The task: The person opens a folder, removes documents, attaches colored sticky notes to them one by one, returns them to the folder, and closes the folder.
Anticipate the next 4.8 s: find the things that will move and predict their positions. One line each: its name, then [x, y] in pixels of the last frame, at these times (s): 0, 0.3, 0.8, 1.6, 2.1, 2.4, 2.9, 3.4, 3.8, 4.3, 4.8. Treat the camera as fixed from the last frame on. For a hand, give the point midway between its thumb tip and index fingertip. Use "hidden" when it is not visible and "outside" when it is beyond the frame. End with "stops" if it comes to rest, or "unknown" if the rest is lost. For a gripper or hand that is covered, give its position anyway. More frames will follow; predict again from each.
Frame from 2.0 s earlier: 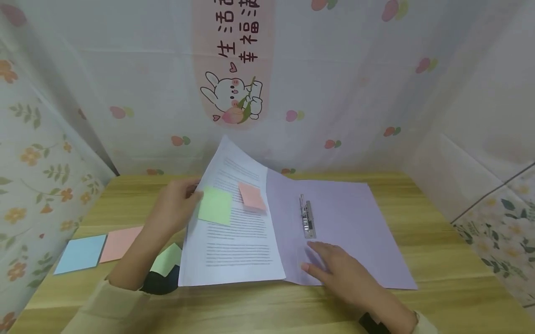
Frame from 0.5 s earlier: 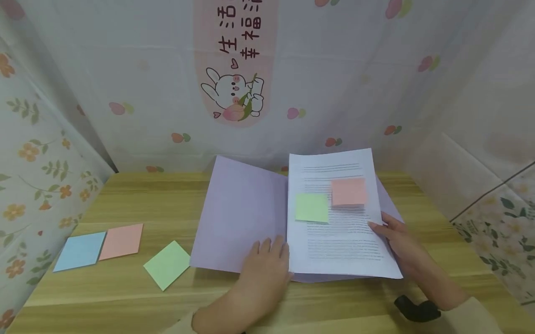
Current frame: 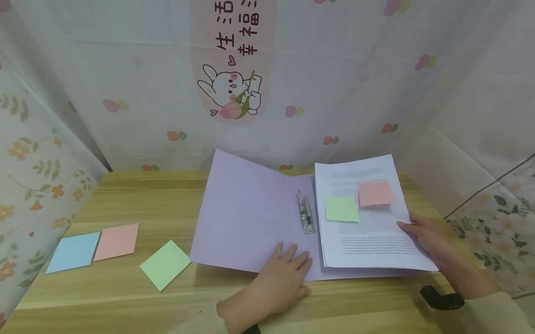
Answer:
stack of printed pages with sticky notes: [349, 219] [354, 222] [345, 220] [333, 224] [330, 222] [332, 228] stops
purple folder: [293, 223] [289, 223] [283, 222] [280, 221] [280, 225] [280, 225] [280, 225] [280, 225] [281, 228] [280, 228] [282, 238]
left hand: [315, 278] [305, 277] [294, 276] [290, 276] [287, 275] [285, 274] [285, 273] [283, 216] [288, 198] [289, 195] [296, 212]

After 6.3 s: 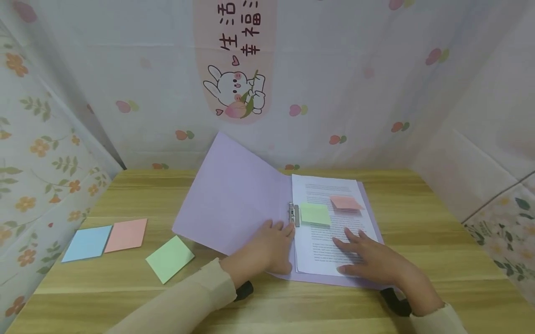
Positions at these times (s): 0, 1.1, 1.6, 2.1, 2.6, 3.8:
purple folder: [278, 215] [278, 215] [264, 223] [251, 227] [257, 231] [298, 233]
left hand: [294, 248] [191, 174] [188, 180] [205, 164] [260, 168] [295, 232]
right hand: [338, 258] [336, 258] [326, 260] [309, 259] [334, 236] [320, 252]

